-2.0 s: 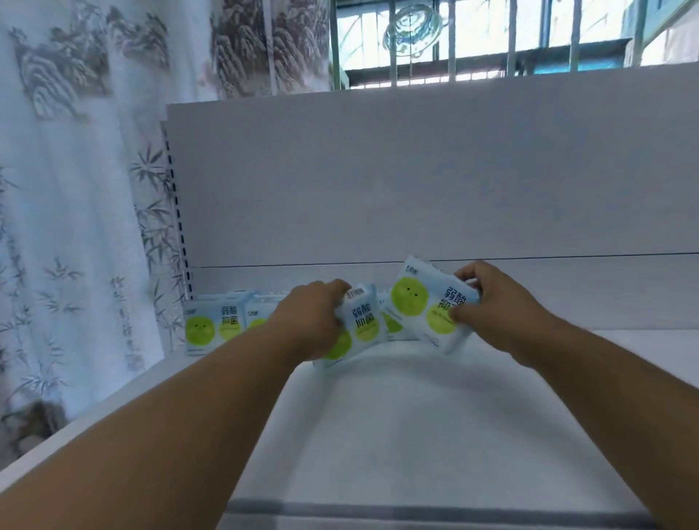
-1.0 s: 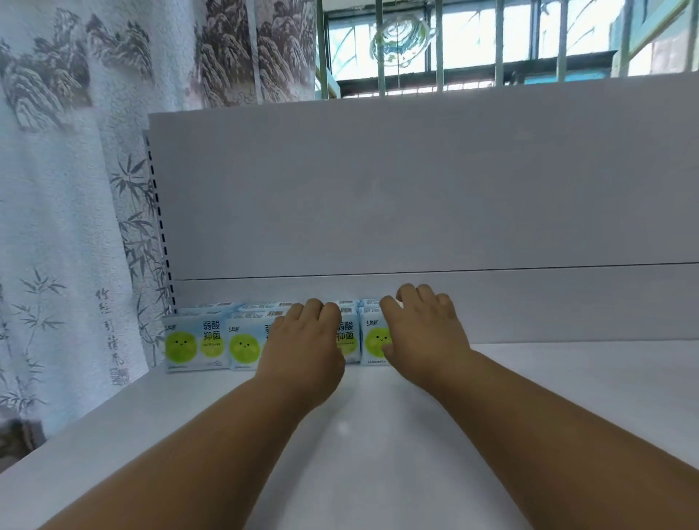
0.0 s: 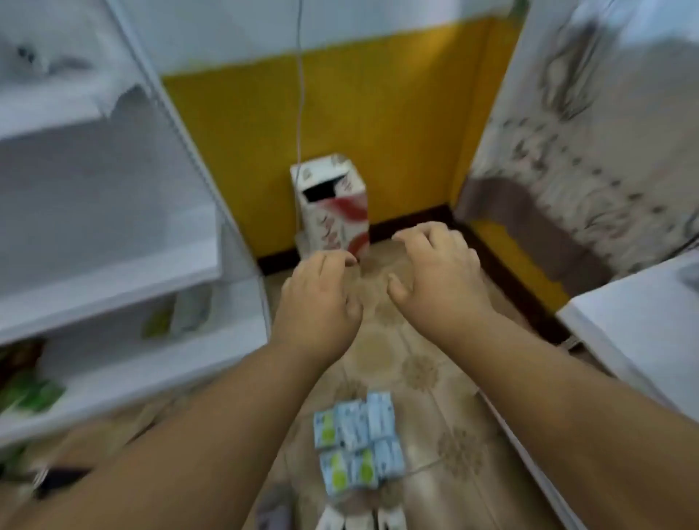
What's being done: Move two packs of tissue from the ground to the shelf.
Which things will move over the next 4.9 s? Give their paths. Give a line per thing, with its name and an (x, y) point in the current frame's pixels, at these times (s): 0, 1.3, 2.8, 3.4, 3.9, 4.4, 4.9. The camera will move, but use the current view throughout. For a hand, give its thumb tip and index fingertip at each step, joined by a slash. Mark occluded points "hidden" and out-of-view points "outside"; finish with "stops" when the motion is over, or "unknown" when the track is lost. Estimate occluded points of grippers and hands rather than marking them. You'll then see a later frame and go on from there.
blue tissue pack with green circles: (334, 472) (328, 480) (290, 407) outside hidden hidden hidden
blue tissue pack with green circles: (325, 428) (325, 428) (336, 369) outside hidden hidden hidden
left hand: (352, 294)/(352, 261) (327, 477)/(324, 479) (285, 403)/(287, 395) (406, 70)/(382, 52) outside unknown
right hand: (388, 275)/(390, 237) (327, 486)/(326, 482) (327, 392)/(348, 356) outside unknown

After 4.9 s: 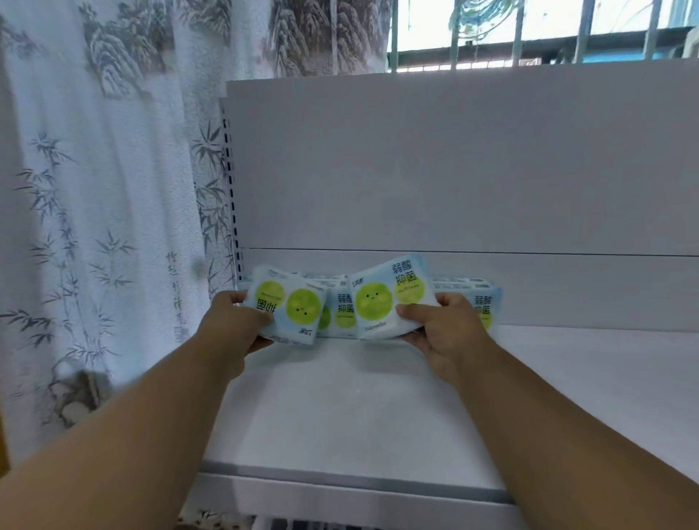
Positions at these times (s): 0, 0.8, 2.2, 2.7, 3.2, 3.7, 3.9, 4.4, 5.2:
blue tissue pack with green circles: (286, 306) (262, 316) hidden hidden hidden hidden hidden (254, 316) (254, 316)
blue tissue pack with green circles: (391, 296) (325, 315) hidden hidden hidden hidden hidden (319, 318) (319, 318)
blue tissue pack with green circles: outside outside outside outside outside hidden outside outside (408, 332)
blue tissue pack with green circles: outside outside outside outside outside outside outside outside (505, 305)
left hand: (267, 319)/(252, 302) (238, 329)/(216, 323) unknown
right hand: (392, 314)/(409, 303) (328, 327)/(349, 324) unknown

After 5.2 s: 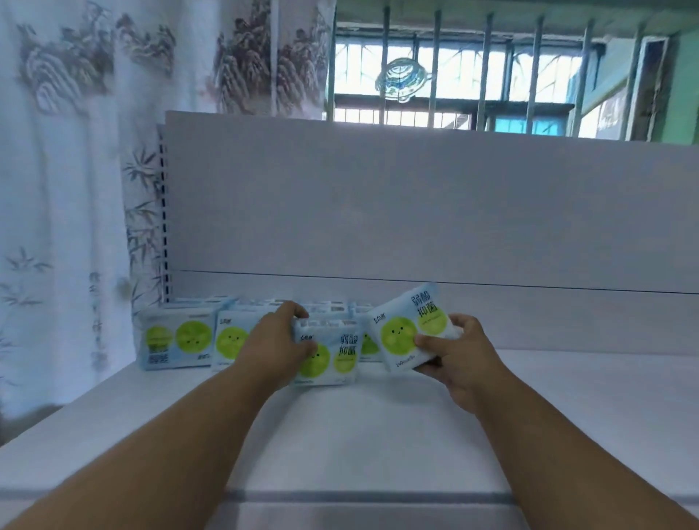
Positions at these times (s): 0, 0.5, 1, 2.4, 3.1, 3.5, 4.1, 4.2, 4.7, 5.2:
blue tissue pack with green circles: (325, 352) (317, 342) (323, 342) hidden hidden hidden hidden hidden hidden (333, 337)
blue tissue pack with green circles: (411, 327) (384, 344) (388, 343) hidden hidden hidden hidden hidden hidden (391, 342)
blue tissue pack with green circles: hidden hidden hidden hidden hidden hidden hidden hidden outside (86, 399)
left hand: (312, 336)/(305, 315) (298, 321)/(307, 305) (322, 379)/(330, 343) unknown
right hand: (413, 342)/(435, 322) (388, 344)/(401, 347) (361, 348)/(370, 348) unknown

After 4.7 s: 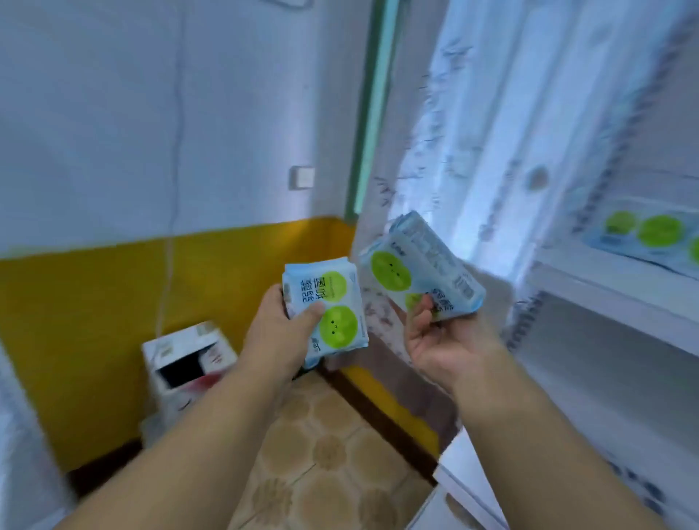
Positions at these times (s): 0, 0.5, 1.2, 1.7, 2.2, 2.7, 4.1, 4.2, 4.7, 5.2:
blue tissue pack with green circles: (325, 308) (572, 227) outside (677, 244) (672, 237) (653, 235) stops
blue tissue pack with green circles: (422, 269) outside outside outside outside outside stops
left hand: (320, 302)/(307, 288) (566, 215)/(558, 202) outside (685, 227)/outside (688, 227)/outside outside outside outside outside outside
right hand: (437, 287)/(424, 281) outside outside outside outside outside outside outside outside outside

